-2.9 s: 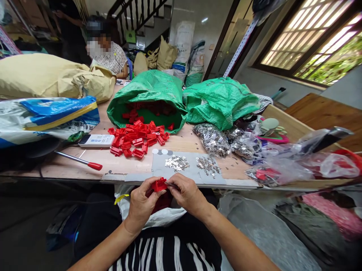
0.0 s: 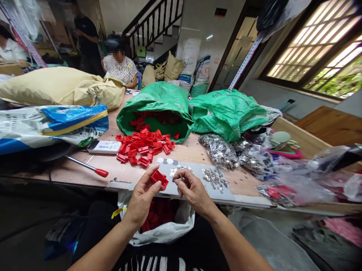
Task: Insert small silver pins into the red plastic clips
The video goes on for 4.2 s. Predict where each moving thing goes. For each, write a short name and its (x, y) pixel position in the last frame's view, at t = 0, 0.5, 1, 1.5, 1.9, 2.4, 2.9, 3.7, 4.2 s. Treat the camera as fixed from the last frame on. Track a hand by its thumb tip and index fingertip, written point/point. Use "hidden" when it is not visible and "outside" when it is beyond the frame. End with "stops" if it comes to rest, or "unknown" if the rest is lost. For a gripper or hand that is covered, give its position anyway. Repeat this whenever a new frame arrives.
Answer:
red plastic clip: (159, 179) (163, 185) (166, 190) (165, 188) (164, 186) (165, 185) (164, 186) (165, 187) (165, 189)
small yellow-handled metal tool: (181, 178) (176, 189) hidden hidden hidden hidden hidden hidden hidden
left hand: (160, 181)/(157, 166) (164, 185)/(164, 171) (166, 190)/(167, 176) (168, 192)/(168, 179) (166, 190)/(169, 180) (167, 190)/(171, 180) (167, 191)/(169, 183) (165, 193)/(170, 184) (168, 193)/(170, 186)
right hand: (175, 180)/(174, 180) (172, 189)/(170, 192) (174, 197)/(175, 194) (176, 191)/(173, 189) (177, 193)/(173, 191) (176, 192)/(172, 192) (174, 191)/(171, 193) stops

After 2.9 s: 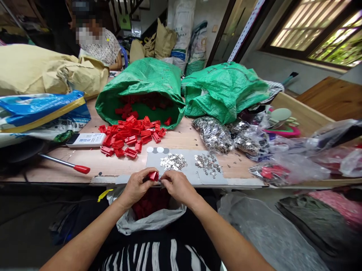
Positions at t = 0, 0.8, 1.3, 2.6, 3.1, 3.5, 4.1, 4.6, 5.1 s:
red plastic clip: (153, 176) (154, 177) (154, 180) (145, 189) (149, 190) (149, 192) hidden hidden hidden
red plastic clip: (131, 153) (131, 153) (131, 153) (131, 153) (131, 153) (131, 153) (131, 153) (135, 164) (149, 194)
small yellow-handled metal tool: hidden hidden hidden hidden hidden (160, 189) hidden hidden (191, 180)
left hand: (157, 181)/(159, 173) (154, 184)/(160, 174) (157, 184)/(159, 176) (142, 183)/(147, 183) (145, 184)/(149, 183) (147, 186)/(147, 188) (146, 195)/(143, 192) (139, 188)/(135, 178) (150, 195)/(148, 183)
right hand: (164, 181)/(161, 182) (163, 181)/(160, 183) (162, 182)/(159, 182) (154, 195)/(148, 184) (157, 183)/(154, 190) (149, 198)/(153, 191) (138, 166)/(137, 157) (140, 171)/(140, 167) (185, 181)/(183, 178)

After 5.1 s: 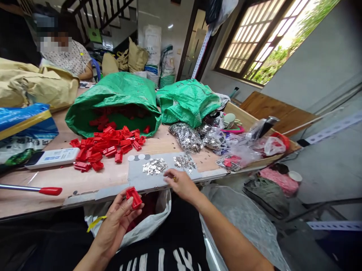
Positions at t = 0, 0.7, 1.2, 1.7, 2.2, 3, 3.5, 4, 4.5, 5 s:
red plastic clip: (134, 198) (135, 195) (137, 198) (138, 201) (140, 202) (142, 208) (132, 197) (131, 195) (132, 190) (133, 190)
small yellow-handled metal tool: (171, 178) (163, 181) (156, 184) (147, 192) (147, 192) (152, 192) (157, 172) (155, 167) (152, 176) (147, 192)
left hand: (135, 199)/(131, 189) (134, 200)/(133, 184) (135, 198)/(138, 187) (135, 198)/(138, 190) (137, 199)/(140, 191) (142, 203)/(145, 194) (136, 196)/(136, 186) (131, 193)/(131, 181) (132, 187)/(132, 176) (134, 187)/(136, 175)
right hand: (166, 180)/(164, 178) (188, 169)/(187, 168) (152, 187)/(150, 188) (148, 195)/(142, 195) (148, 196)/(142, 198) (145, 201)/(150, 196) (154, 176)/(152, 174) (154, 170)/(153, 170) (148, 179)/(146, 180) (146, 194)/(140, 196)

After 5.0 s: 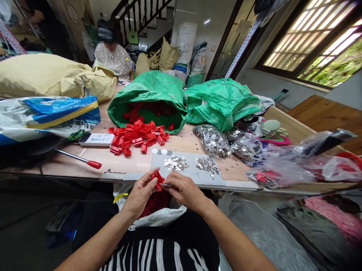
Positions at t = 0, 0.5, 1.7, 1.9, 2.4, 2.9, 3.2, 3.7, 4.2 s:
red plastic clip: (158, 180) (162, 184) (159, 176) (159, 176) (159, 175) (159, 177) (161, 176) (151, 176) (152, 184)
small yellow-handled metal tool: (168, 186) (175, 182) (171, 180) hidden hidden hidden hidden (166, 177) (162, 184)
left hand: (158, 178)/(160, 168) (161, 184)/(163, 172) (163, 181)/(165, 171) (163, 182)/(165, 172) (163, 182)/(164, 173) (162, 184)/(166, 175) (164, 182)/(167, 174) (148, 171)/(149, 172) (148, 179)/(153, 178)
right hand: (167, 188)/(161, 188) (166, 188)/(170, 186) (171, 182)/(167, 181) (171, 182)/(167, 182) (169, 181)/(167, 182) (169, 181)/(166, 183) (167, 182)/(165, 182) (169, 181)/(164, 176) (160, 188)/(154, 180)

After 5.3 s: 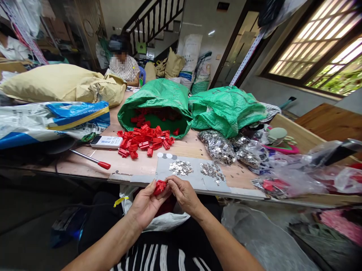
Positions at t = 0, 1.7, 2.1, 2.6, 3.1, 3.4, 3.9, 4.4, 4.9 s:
small yellow-handled metal tool: hidden (157, 177) (189, 180) (222, 183) (224, 180) (195, 181) (175, 188) (175, 188) (180, 184)
left hand: (156, 181)/(160, 181) (154, 188)/(150, 176) (164, 196)/(160, 187) (167, 197)/(163, 187) (166, 191)/(161, 182) (167, 192)/(164, 181) (167, 193)/(166, 183) stops
right hand: (168, 182)/(163, 185) (153, 180)/(148, 180) (200, 183)/(197, 184) (219, 183)/(219, 183) (221, 180)/(220, 179) (193, 181)/(191, 181) (173, 190)/(169, 189) (174, 191)/(168, 190) (174, 187)/(175, 187)

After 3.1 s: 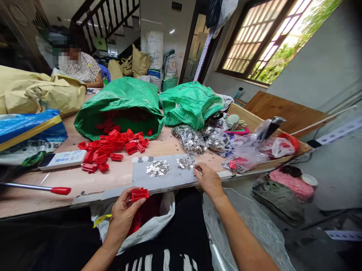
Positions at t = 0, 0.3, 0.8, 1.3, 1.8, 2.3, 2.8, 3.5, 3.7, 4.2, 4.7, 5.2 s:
red plastic clip: (139, 194) (141, 193) (140, 196) (140, 197) (141, 197) (143, 203) (135, 195) (135, 188) (135, 188) (139, 187) (137, 186) (141, 184)
small yellow-handled metal tool: (198, 169) (171, 179) (152, 192) (151, 191) (157, 186) (154, 192) (161, 171) (155, 177) (151, 184) (146, 193) hidden hidden
left hand: (143, 197)/(138, 188) (144, 198)/(141, 187) (145, 199)/(143, 188) (144, 199)/(142, 189) (144, 201)/(141, 190) (145, 204)/(147, 193) (140, 197)/(138, 190) (137, 190)/(134, 176) (138, 189)/(135, 175) (141, 188)/(141, 175) (143, 190)/(140, 176) (144, 189)/(148, 177)
right hand: (196, 170)/(195, 169) (169, 179)/(168, 179) (150, 194)/(146, 194) (151, 195)/(145, 196) (150, 190)/(152, 191) (146, 197)/(151, 195) (161, 174)/(158, 173) (152, 179)/(152, 180) (150, 187)/(148, 187) (149, 194)/(146, 195) (155, 185)/(148, 182) (154, 187)/(150, 186)

